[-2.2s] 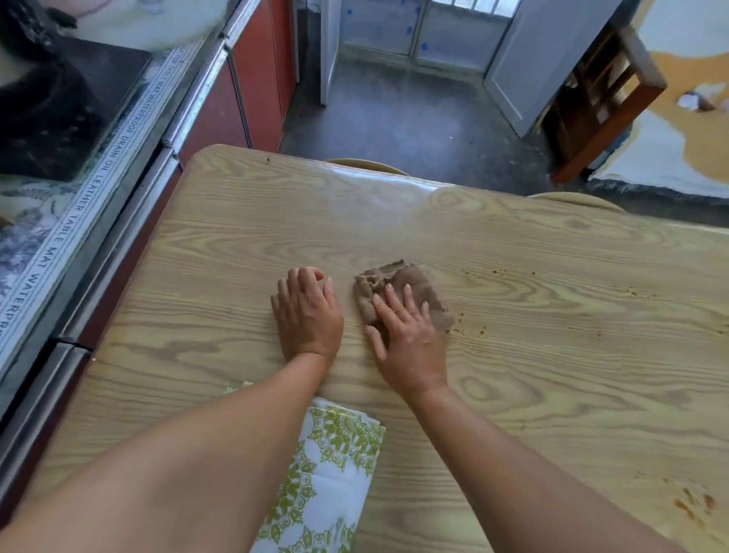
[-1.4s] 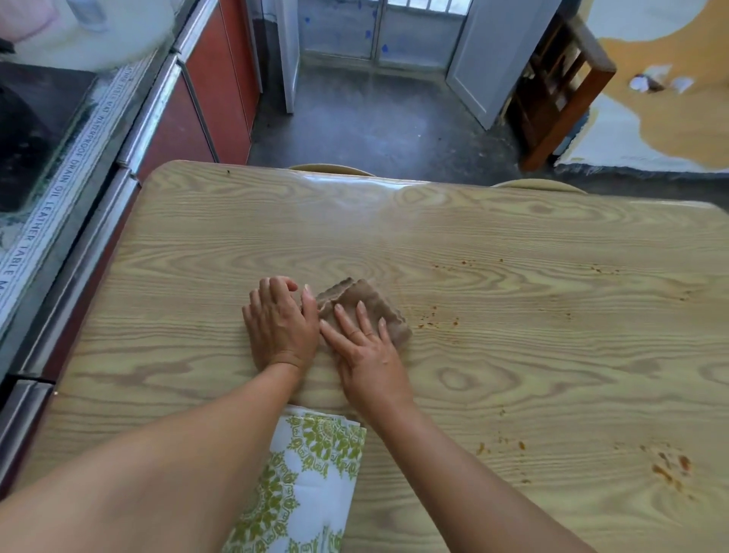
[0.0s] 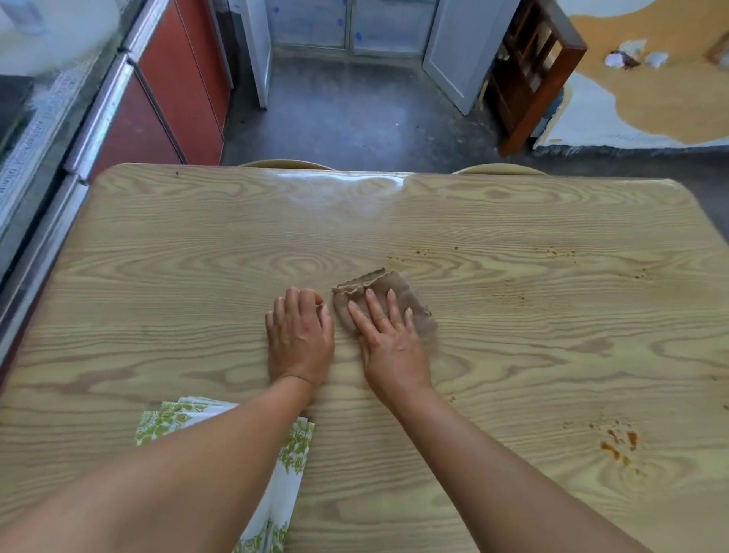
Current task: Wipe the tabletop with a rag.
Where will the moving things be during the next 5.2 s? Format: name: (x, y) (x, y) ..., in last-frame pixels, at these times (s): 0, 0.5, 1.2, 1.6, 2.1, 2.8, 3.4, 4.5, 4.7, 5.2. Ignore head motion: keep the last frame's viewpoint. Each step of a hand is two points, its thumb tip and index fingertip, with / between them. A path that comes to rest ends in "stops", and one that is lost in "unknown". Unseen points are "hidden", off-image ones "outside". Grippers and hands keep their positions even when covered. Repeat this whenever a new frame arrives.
brown rag: (383, 303) (385, 225) (400, 298) (411, 228) (434, 319) (424, 274) (448, 406) (534, 381) (516, 425) (576, 443)
left hand: (322, 310)/(314, 310) (325, 310)/(313, 309) (330, 307)/(317, 308) (329, 308)/(318, 308) (331, 308)/(316, 309) (333, 306)/(315, 307) (382, 365)/(367, 359) (410, 378)/(394, 372) (415, 384)/(398, 375) (477, 426)/(458, 414)
right hand: (362, 337)/(351, 313) (362, 241)/(359, 216) (373, 330)/(368, 295) (393, 241)/(389, 215) (411, 342)/(408, 299) (403, 296)/(394, 263) (430, 456)/(410, 411) (513, 397)/(501, 359) (494, 454)/(482, 403) (564, 474)/(541, 424)

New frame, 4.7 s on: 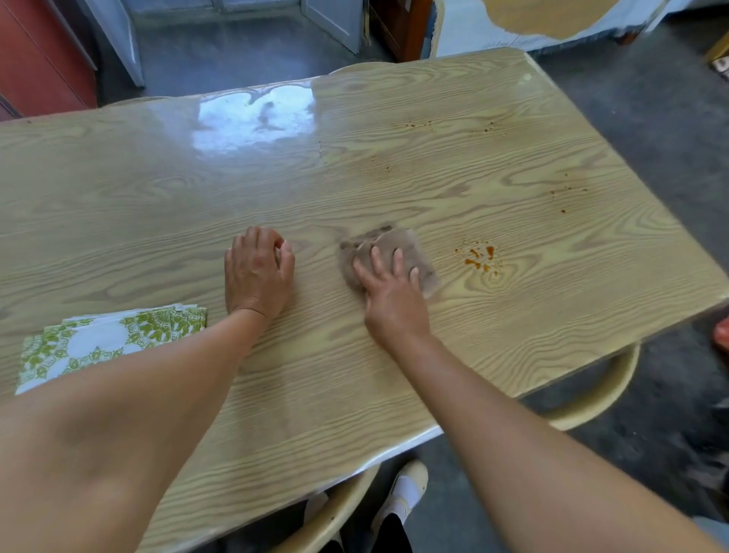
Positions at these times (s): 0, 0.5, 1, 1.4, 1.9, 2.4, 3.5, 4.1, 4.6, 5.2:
brown rag: (386, 260) (439, 261) (406, 347) (446, 248) (445, 326) (488, 229) (473, 241) (456, 207) (406, 201) (370, 207)
left hand: (285, 244)/(277, 250) (346, 264)/(338, 268) (350, 266)/(341, 267) (369, 259)/(359, 260) (370, 262)/(357, 262) (383, 270)/(373, 270) (406, 227)/(392, 227) (403, 210)/(389, 220) (326, 180)/(289, 158) (297, 171)/(282, 160)
right hand: (373, 288)/(356, 253) (435, 288)/(410, 256) (399, 408)/(377, 368) (447, 270)/(417, 244) (440, 361)/(413, 326) (484, 249)/(460, 219) (471, 271)/(442, 245) (453, 235)/(428, 211) (399, 230)/(376, 195) (372, 258)/(344, 237)

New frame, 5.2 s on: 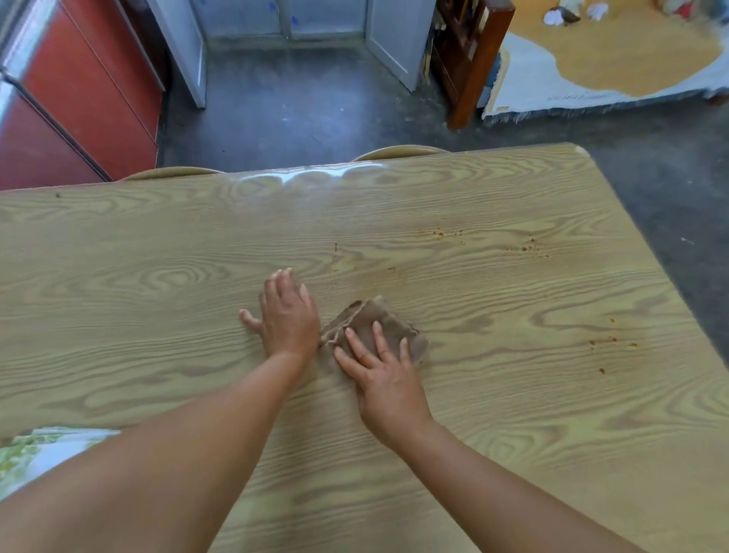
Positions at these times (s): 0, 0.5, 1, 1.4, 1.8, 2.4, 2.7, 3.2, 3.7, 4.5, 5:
brown rag: (372, 335) (342, 224) (370, 266) (373, 221) (400, 305) (403, 224) (410, 287) (425, 215) (432, 259) (466, 263) (487, 279)
left hand: (299, 288)/(288, 270) (314, 251)/(296, 241) (381, 269)/(351, 252) (395, 226)/(370, 198) (424, 332)/(413, 295) (424, 234)/(414, 204) (423, 314)/(425, 277) (447, 229)/(441, 199) (450, 276)/(450, 242) (494, 274)/(475, 241) (511, 298)/(496, 263)
right hand: (363, 400)/(339, 365) (322, 245)/(310, 223) (419, 304)/(404, 280) (443, 318)/(439, 292) (452, 320)/(459, 318) (454, 320)/(460, 317) (454, 321)/(458, 319) (452, 322)/(459, 318) (455, 320)/(461, 319) (508, 313)/(510, 305) (536, 335)/(523, 316)

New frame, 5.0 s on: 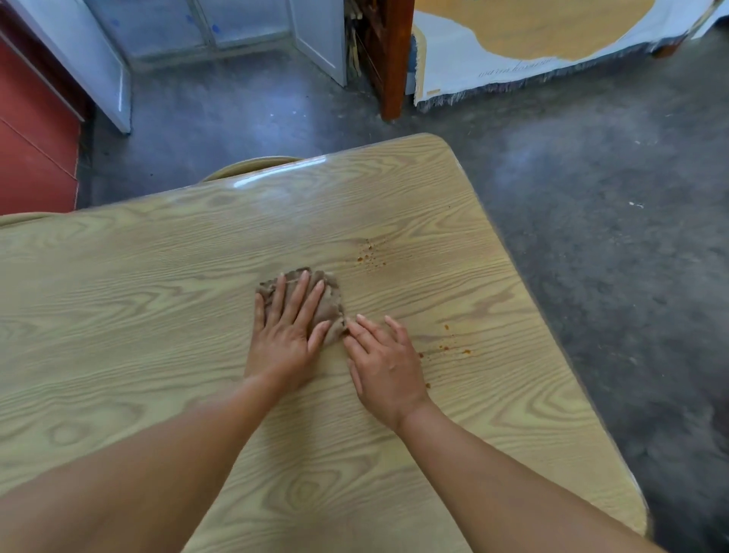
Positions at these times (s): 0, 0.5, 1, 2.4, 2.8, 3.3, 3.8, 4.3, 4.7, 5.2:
brown rag: (301, 303) (348, 235) (377, 268) (466, 370) (401, 376) (302, 420) (452, 304) (381, 270) (296, 253) (209, 430)
left hand: (325, 321)/(317, 283) (377, 238)/(357, 210) (403, 277)/(397, 241) (480, 404)/(493, 360) (316, 411)/(330, 363) (340, 430)/(342, 393) (357, 354)/(357, 314) (282, 319)/(265, 287) (201, 345)/(195, 315) (116, 496)/(125, 450)
right hand: (353, 359)/(347, 337) (428, 300)/(431, 288) (481, 324)/(480, 308) (506, 430)/(518, 398) (378, 414)/(385, 377) (303, 491)/(316, 433) (425, 327)/(439, 293) (364, 298)/(365, 266) (269, 280)/(265, 249) (169, 505)/(165, 453)

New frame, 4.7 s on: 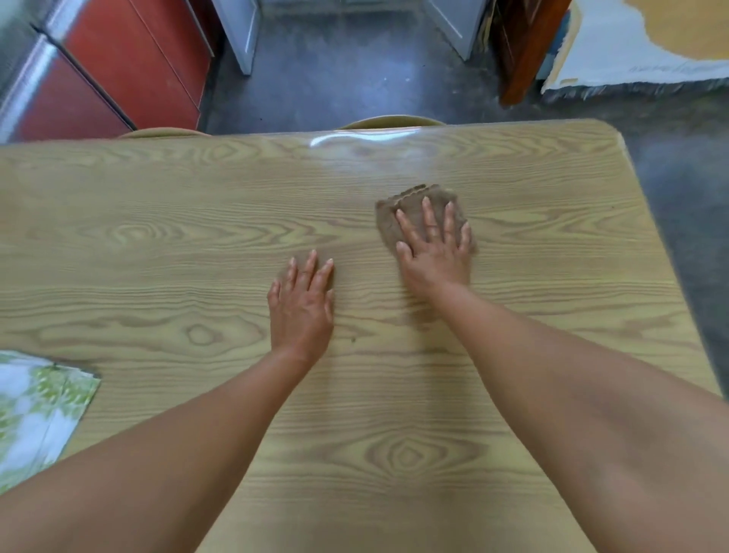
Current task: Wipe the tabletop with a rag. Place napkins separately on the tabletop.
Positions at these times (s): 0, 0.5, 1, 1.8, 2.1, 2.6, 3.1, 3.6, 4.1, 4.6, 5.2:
brown rag: (424, 220) (304, 378) (138, 461) outside outside outside outside stops
stack of green and white patterned napkins: (29, 413) (29, 413) (29, 413) (29, 413) (29, 413) (29, 413) (29, 413) (29, 413) outside outside outside
left hand: (328, 288)/(326, 258) (240, 403)/(250, 365) (98, 458)/(114, 436) outside/(16, 382) outside outside outside outside outside outside outside
right hand: (400, 241)/(402, 208) (283, 426)/(284, 378) (147, 486)/(125, 446) outside outside outside outside (15, 430)/(22, 420) (23, 450)/(50, 450) outside/(47, 443) (3, 473)/(44, 460)

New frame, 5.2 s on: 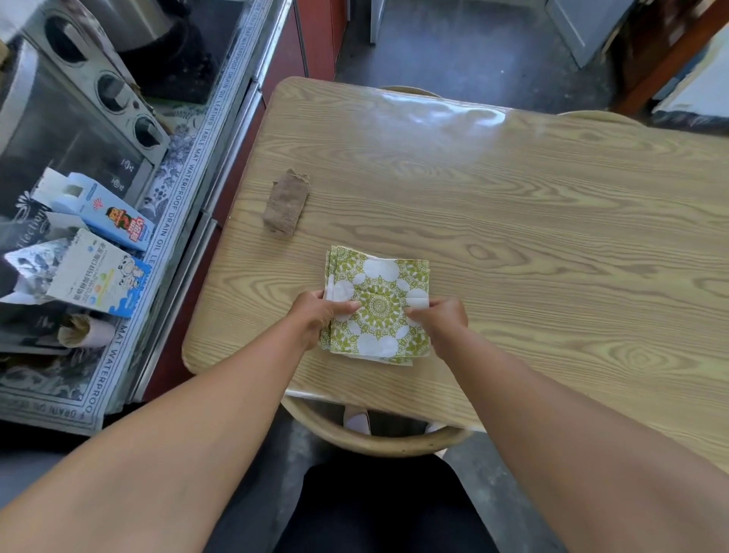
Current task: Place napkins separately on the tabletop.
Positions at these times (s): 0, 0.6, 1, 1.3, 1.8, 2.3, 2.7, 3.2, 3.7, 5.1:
stack of green and white patterned napkins: (374, 308) (346, 306) (324, 274) (311, 261) (306, 256) (324, 247) (334, 247) (406, 247) (510, 310) (670, 388)
single green and white patterned napkin: (380, 307) (385, 314) (399, 320) (398, 321) (392, 334) stops
left hand: (363, 308)/(349, 298) (337, 284)/(331, 299) (302, 268)/(310, 280) (291, 253)/(297, 270) (288, 249)/(297, 256) (304, 241)/(314, 246) (315, 239)/(323, 244) (382, 238)/(385, 248) (478, 286)/(465, 292) (623, 358)/(606, 361)
right hand: (401, 310)/(413, 309) (411, 318)/(421, 318) (430, 331)/(435, 324) (436, 337)/(430, 332) (440, 341)/(432, 340) (435, 343)/(430, 339) (435, 345)/(456, 325) (474, 282)/(452, 307) (524, 302)/(529, 309) (698, 389)/(693, 394)

